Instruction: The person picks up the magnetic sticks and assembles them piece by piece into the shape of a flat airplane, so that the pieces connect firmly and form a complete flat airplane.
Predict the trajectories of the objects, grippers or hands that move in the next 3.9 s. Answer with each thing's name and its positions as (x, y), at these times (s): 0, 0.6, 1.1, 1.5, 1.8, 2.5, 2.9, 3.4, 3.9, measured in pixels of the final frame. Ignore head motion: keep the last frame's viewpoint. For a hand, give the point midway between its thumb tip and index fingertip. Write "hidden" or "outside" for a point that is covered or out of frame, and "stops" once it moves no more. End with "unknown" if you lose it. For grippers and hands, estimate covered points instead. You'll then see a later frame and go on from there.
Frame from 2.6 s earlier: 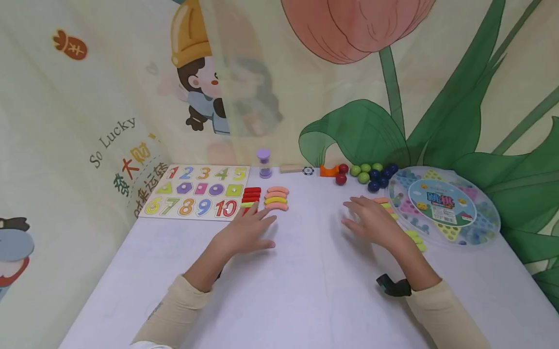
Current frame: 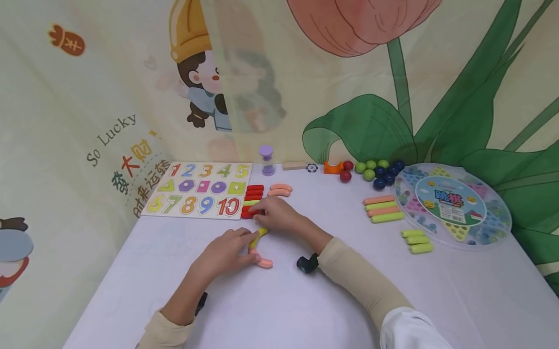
yellow curved magnetic stick: (257, 238) (260, 232) (261, 230) (260, 231) (261, 229) (269, 228) stops
short red magnetic stick: (249, 215) (290, 218) (277, 224) (285, 221) stops
short red magnetic stick: (247, 208) (247, 208) (247, 208) (249, 209) (282, 212) (281, 257) (284, 258) stops
left hand: (257, 249) (259, 243) (260, 242) (260, 242) (260, 242) (266, 241) stops
right hand: (251, 217) (290, 222) (273, 222) (252, 215) (284, 216) (282, 262) (276, 264) (291, 257) unknown

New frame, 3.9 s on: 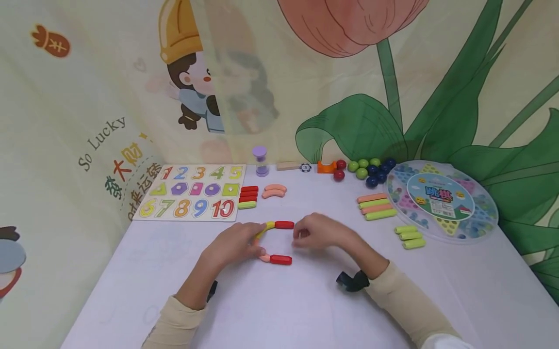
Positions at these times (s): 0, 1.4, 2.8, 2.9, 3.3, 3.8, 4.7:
short red magnetic stick: (280, 260) (280, 260) (291, 252) (291, 251) (291, 250) (289, 254) (288, 255)
red magnetic ball: (341, 165) (337, 165) (307, 249) (307, 248) (307, 247) (306, 248) (305, 254)
left hand: (265, 241) (273, 241) (285, 257) (285, 257) (285, 257) (283, 254) (267, 243)

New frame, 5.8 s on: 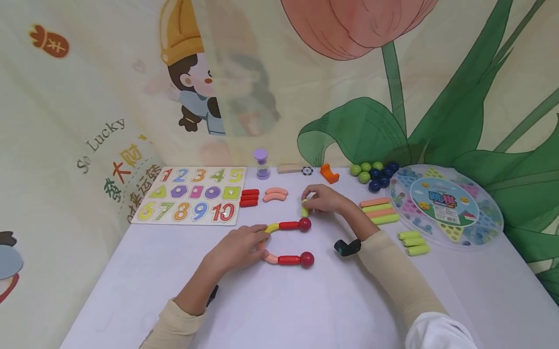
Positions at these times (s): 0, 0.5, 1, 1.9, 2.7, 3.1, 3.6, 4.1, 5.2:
short red magnetic stick: (249, 204) (249, 204) (247, 210) (326, 275) (305, 276) (302, 272) (306, 266) stops
dark blue magnetic ball: (375, 186) (375, 186) (375, 186) (375, 186) (375, 186) (375, 186) (374, 185) (365, 184) (306, 192)
left hand: (268, 248) (269, 248) (268, 249) (289, 244) (296, 241) unknown
right hand: (302, 202) (275, 199) (248, 213) (318, 259) (301, 255) (300, 252) (365, 187) (360, 186) (332, 175)

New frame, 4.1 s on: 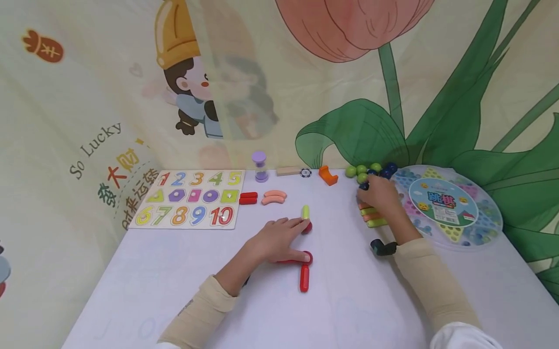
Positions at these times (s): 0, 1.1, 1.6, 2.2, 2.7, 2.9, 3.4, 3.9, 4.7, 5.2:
short red magnetic stick: (305, 278) (305, 278) (305, 278) (305, 278) (305, 278) (305, 278) (313, 267) (313, 271) stops
dark blue magnetic ball: (364, 185) (304, 195) stops
dark blue magnetic ball: (383, 183) (383, 183) (362, 210) (334, 247) (309, 289) (310, 289) (315, 290) (316, 291) (315, 296) (315, 296)
right hand: (359, 187) (330, 176) (379, 184) (330, 248) (305, 296) (305, 297) (308, 300) (310, 302) (279, 202) (275, 205)

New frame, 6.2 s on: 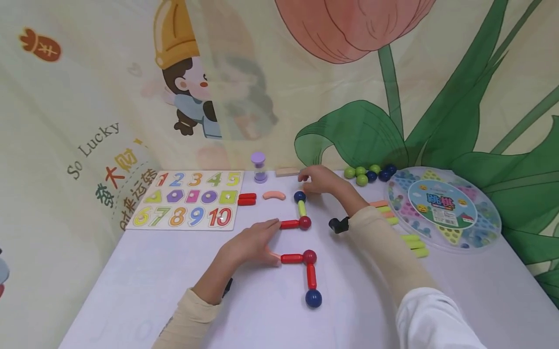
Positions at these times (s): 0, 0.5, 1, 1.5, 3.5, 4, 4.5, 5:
pink curved magnetic stick: (277, 259) (278, 259) hidden hidden (265, 242) stops
pink curved magnetic stick: (274, 195) (268, 197) (304, 219) (330, 251) (327, 283) stops
green magnetic ball: (362, 180) (362, 180) (362, 180) (362, 180) (361, 179) (341, 184) (323, 188) (323, 188)
left hand: (281, 244) (280, 245) (298, 246) (312, 244) (303, 188) (305, 184) (307, 184) (324, 265)
right hand: (298, 187) (267, 201) (298, 215) (329, 254) (359, 182) (348, 188) (330, 181) (346, 174)

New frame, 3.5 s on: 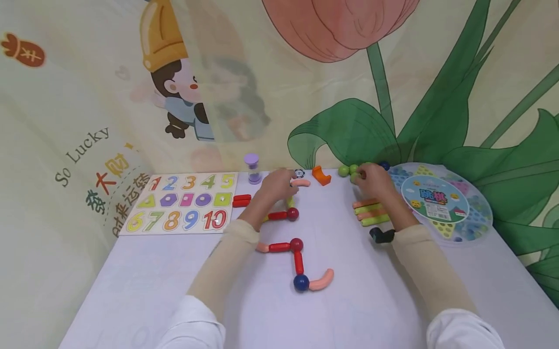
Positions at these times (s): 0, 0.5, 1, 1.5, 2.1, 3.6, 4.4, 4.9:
green magnetic ball: (355, 177) (335, 182) (317, 187) stops
green magnetic ball: (343, 171) (343, 171) (343, 172) (344, 173) hidden (341, 276) (337, 268) (337, 271)
long pink straight magnetic stick: (365, 203) (365, 203) (365, 203) (365, 203) (365, 203) (365, 203) (365, 203) (339, 208)
left hand: (297, 187) (299, 184) (301, 184) (320, 264) (311, 292) (313, 295) (314, 293) (298, 222)
right hand: (353, 180) (342, 187) (324, 179) (340, 172) (336, 190) (329, 288) (328, 272) (332, 207)

